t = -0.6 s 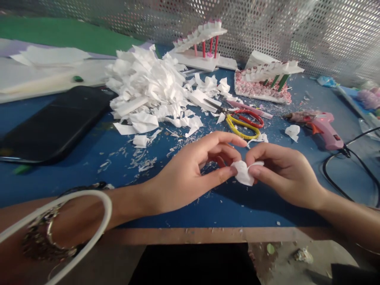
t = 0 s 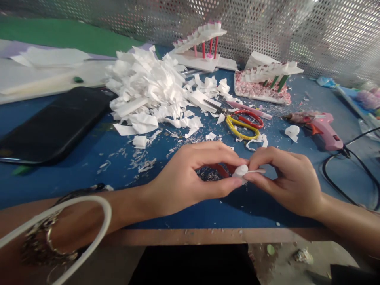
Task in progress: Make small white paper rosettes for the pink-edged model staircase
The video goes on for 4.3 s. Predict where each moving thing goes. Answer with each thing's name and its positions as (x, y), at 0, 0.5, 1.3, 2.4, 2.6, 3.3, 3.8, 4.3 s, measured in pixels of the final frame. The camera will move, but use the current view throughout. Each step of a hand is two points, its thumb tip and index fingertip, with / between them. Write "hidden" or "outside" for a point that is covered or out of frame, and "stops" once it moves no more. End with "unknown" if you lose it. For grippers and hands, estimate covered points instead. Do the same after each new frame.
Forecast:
left hand: (240, 178)/(246, 172) (241, 170)/(238, 168) (243, 180)/(241, 177) (240, 180)/(243, 177) (237, 177)/(247, 160) (238, 177)/(247, 152) (234, 176)/(249, 155) (232, 177)/(248, 159)
right hand: (242, 178)/(249, 176) (246, 185)/(246, 176) (250, 184)/(245, 183) (247, 178)/(247, 177) (249, 176)/(247, 174) (246, 173)/(247, 178) (244, 176)/(248, 179) (247, 180)/(250, 183)

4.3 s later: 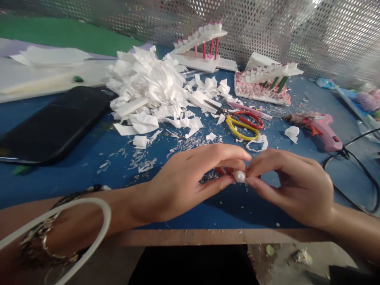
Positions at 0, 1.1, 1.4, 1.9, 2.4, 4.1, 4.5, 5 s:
small white paper rosette: (240, 177) (239, 178) (240, 175) (240, 173) (243, 178) (230, 154) (226, 147) (226, 147)
pink hot glue gun: (318, 127) (318, 127) (318, 127) (318, 127) (318, 127) hidden (294, 106) (283, 115)
left hand: (232, 177)/(249, 160) (238, 182)/(240, 181) (233, 182)/(244, 169) (241, 185)/(245, 172) (238, 181)/(240, 176) (223, 161)/(227, 154) (220, 153)/(224, 147) (222, 153)/(224, 148)
right hand: (248, 181)/(251, 184) (244, 180)/(247, 180) (243, 183)/(244, 167) (244, 181)/(248, 180) (247, 171)/(248, 173) unknown

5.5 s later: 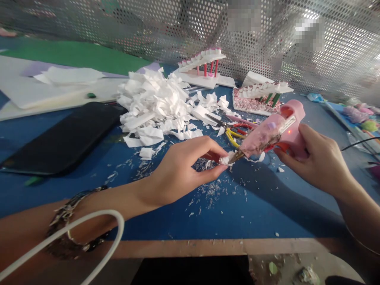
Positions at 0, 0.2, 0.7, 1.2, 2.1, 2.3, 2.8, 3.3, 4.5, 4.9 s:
small white paper rosette: (226, 159) (226, 159) (227, 160) (228, 160) (240, 180) (239, 180) (239, 179) (237, 180) (230, 160) (224, 150)
pink hot glue gun: (275, 130) (274, 130) (278, 129) (302, 108) (301, 128) stops
left hand: (223, 166)/(225, 159) (223, 165)/(225, 159) (224, 165)/(225, 158) (223, 165)/(225, 159) (239, 186)/(240, 180) (237, 186)/(239, 182) (235, 184)/(238, 181) (237, 184)/(239, 180) (229, 161)/(228, 157) (222, 147)/(221, 150)
right hand: (275, 151)/(303, 152) (275, 150)/(304, 154) (278, 148)/(308, 151) (294, 131)/(319, 129) (242, 186)/(240, 176) (244, 184)/(240, 177) (245, 185)/(239, 176) (246, 180)/(241, 180) (265, 158)/(263, 161) (260, 147)/(264, 161)

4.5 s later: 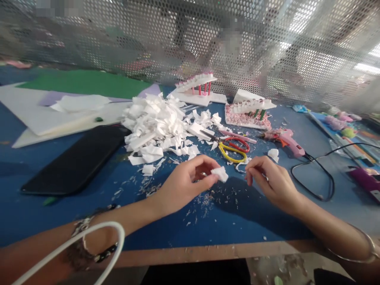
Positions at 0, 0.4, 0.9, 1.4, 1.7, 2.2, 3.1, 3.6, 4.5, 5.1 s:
small white paper rosette: (220, 173) (216, 164) (214, 161) (211, 151) (215, 137) (219, 123) (223, 133) (221, 133) (222, 137) (219, 140)
scissors with red and yellow handles: (227, 146) (227, 146) (227, 146) (224, 145) (236, 139) (243, 159) (239, 165) (239, 162) (241, 164) (250, 153)
left hand: (220, 174)/(219, 171) (213, 162)/(214, 164) (212, 163)/(212, 159) (208, 155)/(206, 152) (210, 140)/(210, 137) (215, 127)/(213, 124) (221, 139)/(215, 139) (219, 137)/(213, 138) (220, 143)/(216, 144) (221, 144)/(218, 143)
right hand: (251, 170)/(249, 172) (247, 160)/(251, 172) (239, 149)/(240, 155) (228, 149)/(230, 147) (236, 143)/(239, 141) (232, 179)/(234, 156) (229, 181)/(238, 174) (226, 169)/(247, 172) (228, 169)/(248, 174) (238, 168)/(244, 161)

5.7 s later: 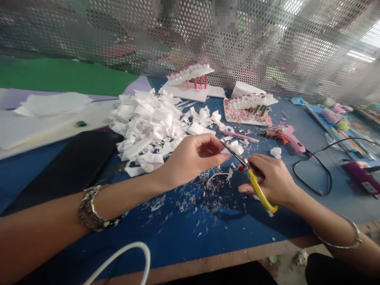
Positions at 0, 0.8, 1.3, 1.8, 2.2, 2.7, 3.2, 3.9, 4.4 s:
small white paper rosette: (235, 148) (231, 161) (233, 173) (232, 170) (231, 173) (236, 174) (229, 161) (224, 173) (223, 171)
scissors with red and yellow handles: (252, 174) (249, 156) stops
left hand: (231, 157)/(224, 153) (232, 166)/(235, 158) (238, 175)/(238, 162) (237, 174)/(237, 170) (236, 175)/(233, 174) (240, 175)/(235, 175) (231, 165)/(233, 163) (228, 178)/(232, 173) (228, 173)/(224, 170)
right hand: (237, 190)/(253, 176) (249, 156)/(250, 149) (238, 171)/(238, 170) (238, 172)/(237, 173) (239, 170)/(239, 174) (241, 173)/(241, 178) (248, 164)/(238, 163) (251, 160)/(244, 163) (241, 171)/(226, 167)

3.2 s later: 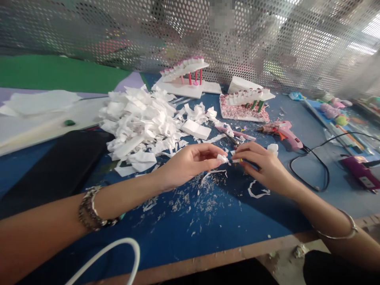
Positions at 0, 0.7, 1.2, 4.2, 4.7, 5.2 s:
small white paper rosette: (223, 159) (218, 171) (217, 169) (209, 155) stops
left hand: (225, 163)/(227, 161) (223, 176)/(227, 170) (223, 171)/(219, 168) unknown
right hand: (243, 161)/(233, 160) (247, 157)/(239, 160) (236, 168)/(220, 165) (233, 162)/(226, 168) (214, 148)/(208, 151) (217, 151)/(215, 154)

